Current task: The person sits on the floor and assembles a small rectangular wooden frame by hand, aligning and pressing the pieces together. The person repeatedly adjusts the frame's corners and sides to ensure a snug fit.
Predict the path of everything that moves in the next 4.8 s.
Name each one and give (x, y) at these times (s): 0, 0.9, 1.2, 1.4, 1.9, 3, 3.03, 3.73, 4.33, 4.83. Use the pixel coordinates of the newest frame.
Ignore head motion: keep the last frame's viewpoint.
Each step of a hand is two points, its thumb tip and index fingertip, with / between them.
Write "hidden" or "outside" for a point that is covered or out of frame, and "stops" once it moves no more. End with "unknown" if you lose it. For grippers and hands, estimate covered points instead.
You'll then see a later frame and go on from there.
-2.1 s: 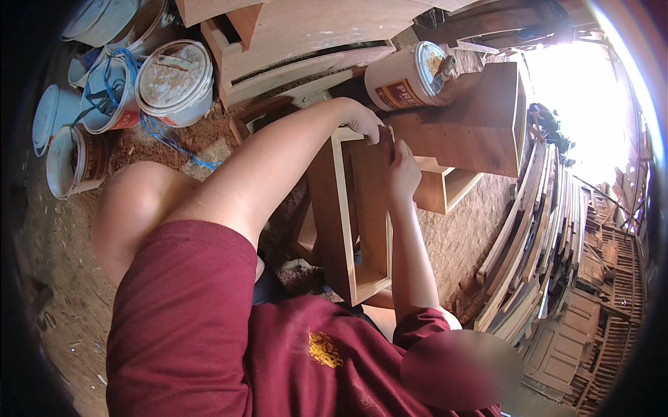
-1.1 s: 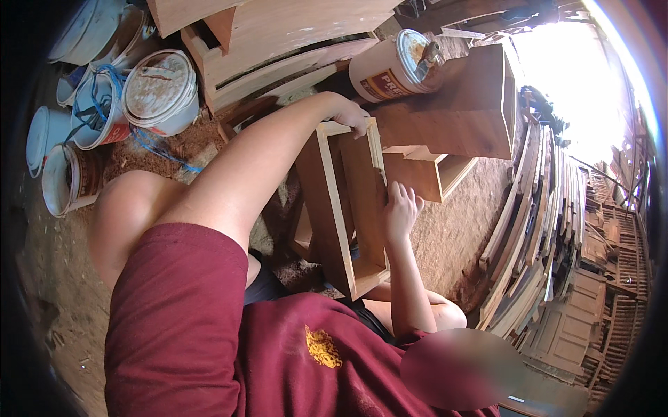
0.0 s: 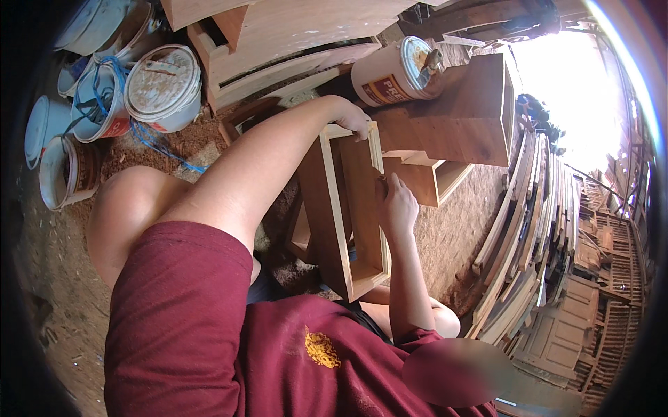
folded brown sandpaper: (382, 187) (377, 145) (378, 162) (379, 153) (379, 148) (380, 147) (380, 145) (383, 173) (389, 231) (384, 191)
left hand: (356, 144)/(360, 136) (353, 142)/(364, 135) (354, 143)/(363, 136) (354, 143)/(363, 135) (354, 143)/(366, 136) (358, 140)/(366, 135) (358, 139)/(367, 133) (354, 142)/(363, 134) (376, 143)/(363, 128) (379, 135)/(361, 127)
right hand: (381, 181)/(390, 187) (375, 141)/(382, 144) (377, 154)/(383, 155) (378, 150)/(383, 150) (378, 142)/(384, 147) (375, 142)/(382, 143) (375, 140)/(382, 141) (386, 168)/(392, 171) (397, 211)/(394, 213) (382, 181)/(382, 182)

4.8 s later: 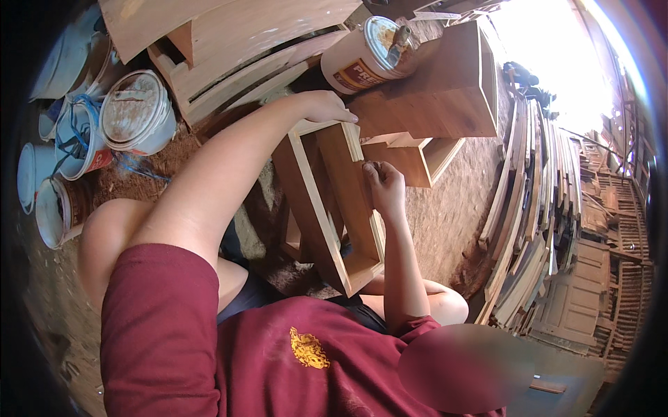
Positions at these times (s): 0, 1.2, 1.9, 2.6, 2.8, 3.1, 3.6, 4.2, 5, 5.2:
folded brown sandpaper: (371, 179) (365, 170) (362, 155) (353, 128) (354, 135) (349, 123) (371, 189) (375, 199) (369, 186) (369, 184)
right hand: (367, 168)/(368, 170) (358, 161)/(369, 169) (356, 146)/(366, 151) (349, 124)/(359, 128) (350, 127)/(357, 129) (346, 119)/(355, 122) (367, 182)/(373, 181) (372, 193)/(380, 195) (368, 182)/(373, 182) (367, 178)/(372, 179)

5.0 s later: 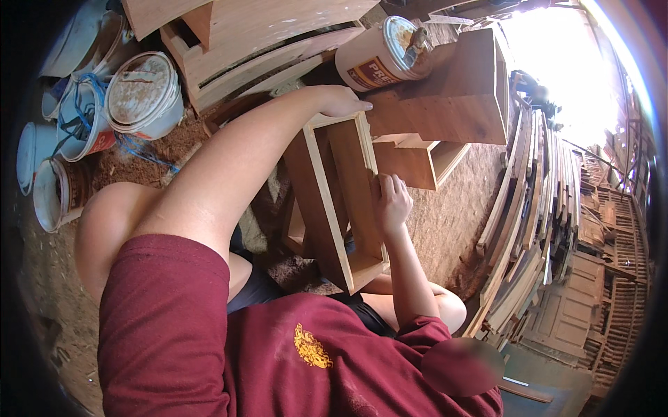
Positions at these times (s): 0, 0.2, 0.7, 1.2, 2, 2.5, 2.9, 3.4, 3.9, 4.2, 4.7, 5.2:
folded brown sandpaper: (376, 185) (376, 182) (369, 150) (375, 177) (367, 142) (363, 129) (375, 163) (367, 138) (368, 137) (364, 123) (371, 145) (377, 176)
right hand: (376, 180)/(380, 181) (375, 177)/(380, 178) (365, 142)/(375, 150) (371, 167)/(381, 174) (365, 136)/(373, 141) (359, 125)/(369, 130) (369, 156)/(379, 162) (363, 133)/(373, 139) (362, 129)/(373, 135) (359, 119)/(370, 126) (364, 139)/(375, 146) (370, 171)/(380, 176)

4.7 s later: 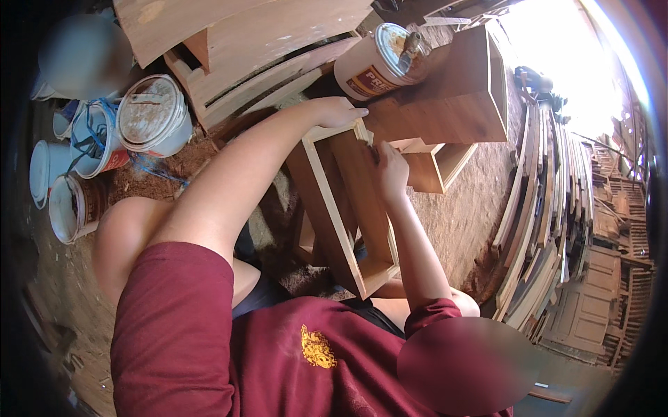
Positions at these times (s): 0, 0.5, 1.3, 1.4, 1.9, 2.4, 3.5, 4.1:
folded brown sandpaper: (375, 154) (382, 184) (374, 146) (374, 153) (394, 196) (408, 195) (401, 189) (384, 179)
left hand: (368, 112)/(351, 117) (371, 115)/(353, 118) (372, 115)/(356, 121) (371, 115)/(355, 121) (384, 133)/(365, 124) (409, 193)/(397, 193) (405, 177)/(395, 171) (368, 138)/(362, 125)
right hand: (367, 148)/(379, 155) (376, 179)/(385, 184) (366, 138)/(376, 143) (367, 145)/(377, 149) (408, 178)/(401, 173) (420, 180)/(416, 173) (414, 174)/(409, 169) (379, 176)/(389, 178)

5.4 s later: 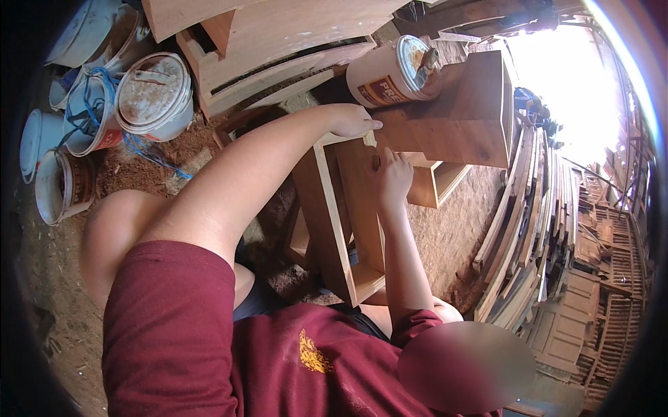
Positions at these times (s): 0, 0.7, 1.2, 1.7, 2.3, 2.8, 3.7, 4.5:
folded brown sandpaper: (377, 162) (376, 149) (404, 229) (393, 236) (381, 230) (415, 226) (383, 193) (377, 162)
left hand: (382, 125)/(366, 129) (381, 131)/(366, 135) (374, 134)/(364, 129) (369, 135)/(357, 133) (372, 146)/(362, 132) (373, 131)/(357, 126) (380, 138)/(360, 135) (381, 125)/(364, 130)
right hand: (373, 158)/(381, 159) (372, 148)/(380, 151) (418, 217)/(415, 219) (399, 220)/(400, 207) (382, 240)/(392, 217) (413, 222)/(404, 216) (377, 187)/(387, 191) (371, 154)/(380, 158)

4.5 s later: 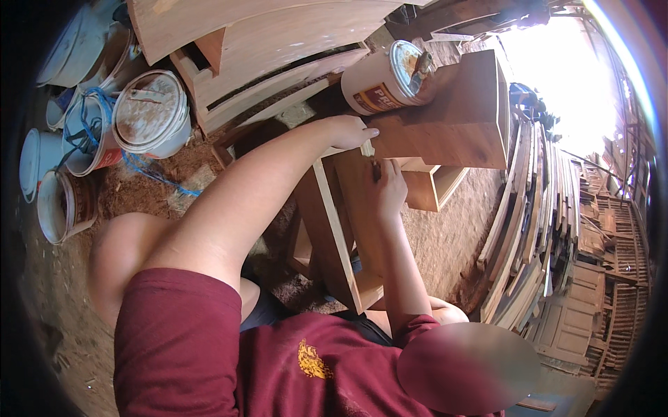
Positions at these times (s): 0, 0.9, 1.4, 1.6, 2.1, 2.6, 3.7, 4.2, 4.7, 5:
folded brown sandpaper: (376, 170) (373, 153) (375, 151) (378, 171) (376, 172) (369, 150) (376, 147) (382, 152) (385, 174) (384, 171)
left hand: (378, 133)/(362, 138) (378, 129)/(360, 136) (379, 131)/(358, 134) (377, 138)/(357, 133) (375, 138)/(356, 129) (370, 129)/(355, 122) (374, 128)/(362, 138) stops
right hand: (370, 163)/(378, 166) (367, 147)/(375, 147) (368, 147)/(375, 147) (369, 166)/(376, 165) (370, 168)/(377, 166) (364, 148)/(371, 145) (369, 140)/(376, 140) (372, 146)/(379, 147) (375, 165)/(384, 167) (376, 163)/(384, 167)

